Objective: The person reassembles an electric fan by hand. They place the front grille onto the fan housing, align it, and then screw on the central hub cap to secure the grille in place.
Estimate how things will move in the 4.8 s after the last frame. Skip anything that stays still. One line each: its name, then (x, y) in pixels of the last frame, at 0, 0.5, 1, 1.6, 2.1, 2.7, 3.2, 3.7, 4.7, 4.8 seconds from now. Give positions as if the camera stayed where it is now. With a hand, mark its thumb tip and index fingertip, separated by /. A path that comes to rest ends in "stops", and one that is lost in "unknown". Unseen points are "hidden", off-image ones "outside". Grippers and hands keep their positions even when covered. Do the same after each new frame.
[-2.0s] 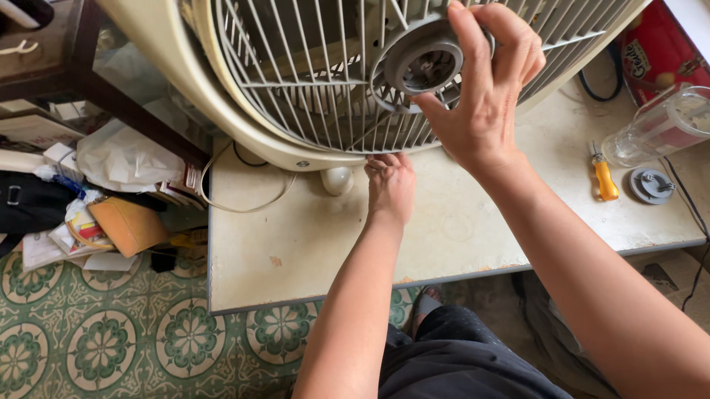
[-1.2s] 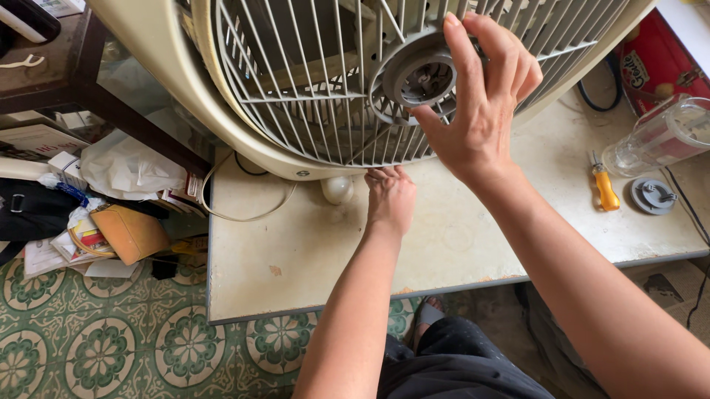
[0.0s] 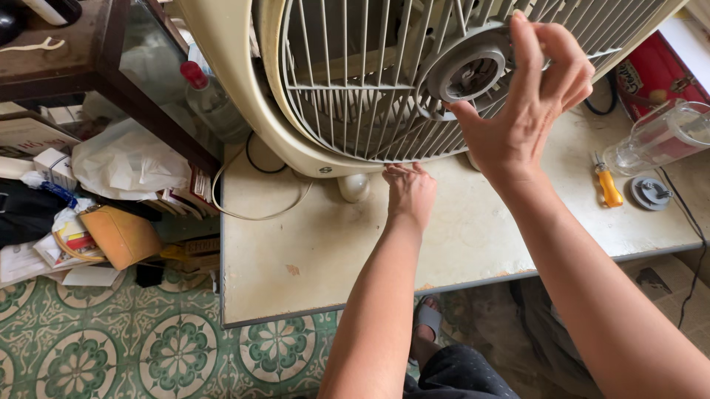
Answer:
round gray fan grille: (470, 73) (473, 74) (471, 70) (470, 59) (452, 65) (451, 75) (452, 87) (452, 86) (462, 78) (462, 75)
left hand: (412, 187)/(413, 161) (413, 188)/(414, 162) (420, 179)/(414, 158) (439, 163)/(419, 148) (432, 175)/(425, 173) (426, 176)/(425, 175) (430, 192)/(424, 189) (428, 192)/(418, 186) (439, 193)/(419, 178) (436, 194)/(418, 181)
right hand: (458, 105)/(516, 32) (456, 108)/(527, 25) (451, 108)/(525, 24) (453, 100)/(525, 33) (441, 122)/(513, 72) (447, 130)/(514, 89) (441, 135)/(522, 88) (440, 132)/(517, 78) (450, 133)/(520, 81) (452, 132)/(516, 82)

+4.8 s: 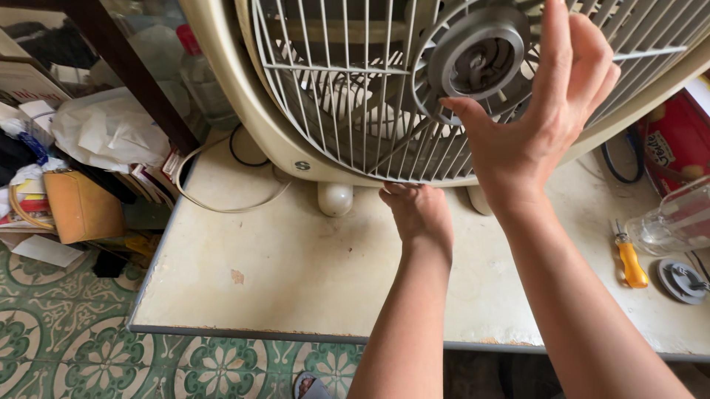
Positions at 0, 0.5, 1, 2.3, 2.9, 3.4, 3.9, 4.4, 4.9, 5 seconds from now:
round gray fan grille: (481, 60) (477, 61) (482, 55) (494, 49) (491, 60) (504, 59) (522, 75) (563, 100) (573, 116) (575, 111)
left hand: (429, 214)/(411, 195) (426, 207)/(403, 183) (427, 201)/(406, 178) (432, 194)/(407, 174) (431, 199)/(405, 177) (430, 196)/(410, 172) (430, 204)/(410, 182) (426, 215)/(408, 172) (411, 224)/(414, 189) (409, 232)/(416, 215)
right hand: (457, 119)/(553, 23) (467, 115)/(544, 22) (467, 112)/(544, 21) (484, 106)/(561, 42) (497, 111)/(549, 41) (497, 112)/(569, 31) (501, 125)/(614, 35) (527, 141)/(682, 66) (535, 159)/(701, 83) (532, 152)/(709, 78)

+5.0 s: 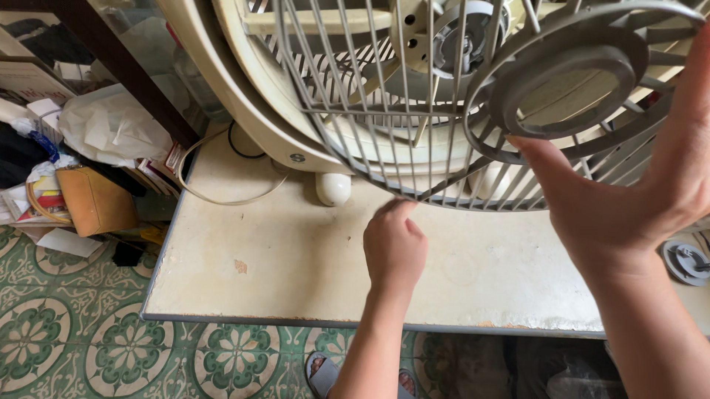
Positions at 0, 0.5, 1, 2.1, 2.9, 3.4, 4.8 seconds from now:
round gray fan grille: (568, 93) (609, 43) (606, 36) (569, 90) (502, 69) (477, 31) (476, 35)
left hand: (405, 222)/(413, 205) (353, 197)/(393, 177) (334, 197)/(358, 160) (332, 220)/(364, 192) (314, 191)/(354, 170) (416, 234)/(422, 208) (421, 232)/(418, 208)
right hand: (521, 139)/(700, 55) (567, 131)/outside (579, 76)/(589, 71) (506, 161)/(635, 96) (459, 115)/(554, 44) (447, 91)/(523, 13) (445, 92)/(516, 23)

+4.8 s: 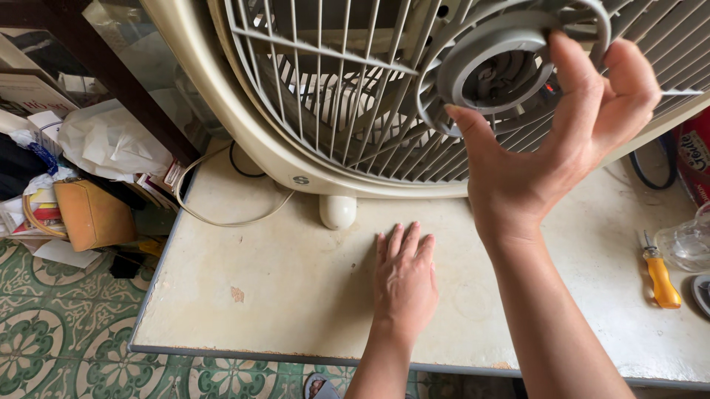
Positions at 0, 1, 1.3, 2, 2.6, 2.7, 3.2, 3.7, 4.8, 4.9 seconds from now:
left hand: (430, 263)/(428, 237) (432, 258)/(433, 238) (438, 265)/(430, 237) (438, 236)/(417, 190) (451, 227)/(439, 189) (454, 226)/(439, 190) (451, 224)/(440, 187) (452, 227)/(441, 187) stops
right hand: (462, 126)/(548, 62) (462, 128)/(542, 60) (457, 121)/(542, 48) (463, 132)/(552, 64) (457, 130)/(547, 68) (456, 131)/(545, 67) (474, 133)/(541, 64) (507, 125)/(532, 50) (482, 126)/(540, 48) (480, 124)/(544, 59)

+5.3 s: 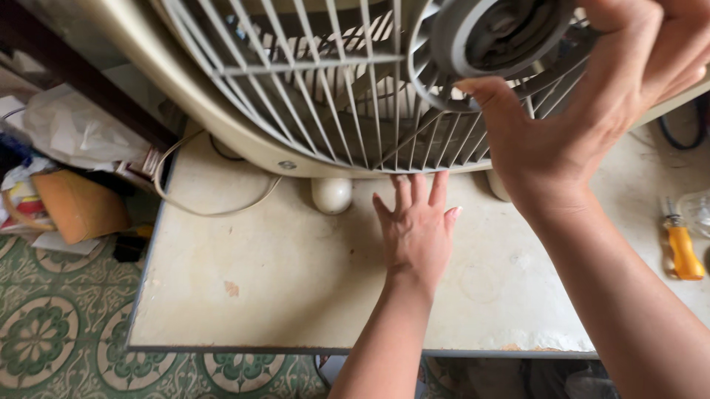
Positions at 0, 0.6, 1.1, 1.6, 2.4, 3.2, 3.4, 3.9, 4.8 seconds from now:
round gray fan grille: (510, 28) (508, 20) (513, 25) (509, 29) (505, 15) (513, 17) (517, 23) (500, 43) (492, 48)
left hand: (457, 211)/(439, 167) (451, 207)/(436, 166) (452, 206)/(434, 160) (451, 209)/(430, 158) (446, 207)/(426, 155) (450, 213)/(430, 162) (453, 216)/(431, 168) (434, 188)/(416, 183) (402, 164)/(408, 172)
right hand: (473, 98)/(575, 21) (464, 97)/(598, 24) (488, 102)/(631, 49) (479, 101)/(623, 45) (439, 93)/(568, 31) (428, 98)/(563, 27) (429, 106)/(576, 20) (429, 116)/(592, 32) (396, 144)/outside

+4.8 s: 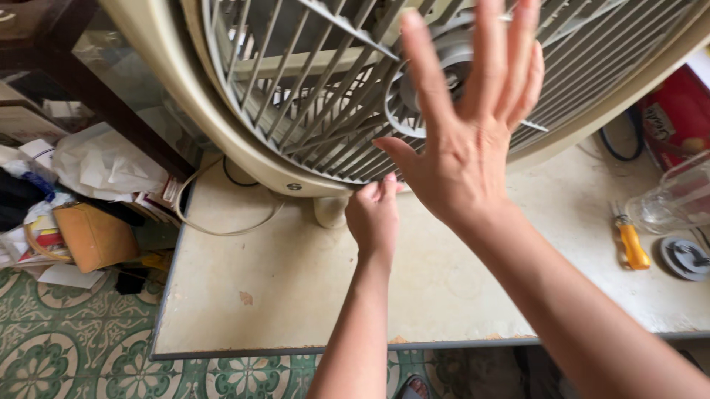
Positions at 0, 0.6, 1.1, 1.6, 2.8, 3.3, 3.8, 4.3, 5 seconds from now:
round gray fan grille: (449, 80) (442, 72) (438, 106) (432, 76) (441, 78) (440, 79) (440, 82) (437, 83) (444, 83)
left hand: (390, 174)/(396, 181) (386, 174)/(392, 183) (400, 185)/(396, 174) (397, 190)/(390, 177) (397, 202)/(392, 184) (396, 205)/(391, 188) (397, 206)/(392, 191) (376, 203)/(374, 208) (393, 106)/(386, 104)
right hand: (383, 154)/(408, 34) (403, 133)/(417, 37) unknown

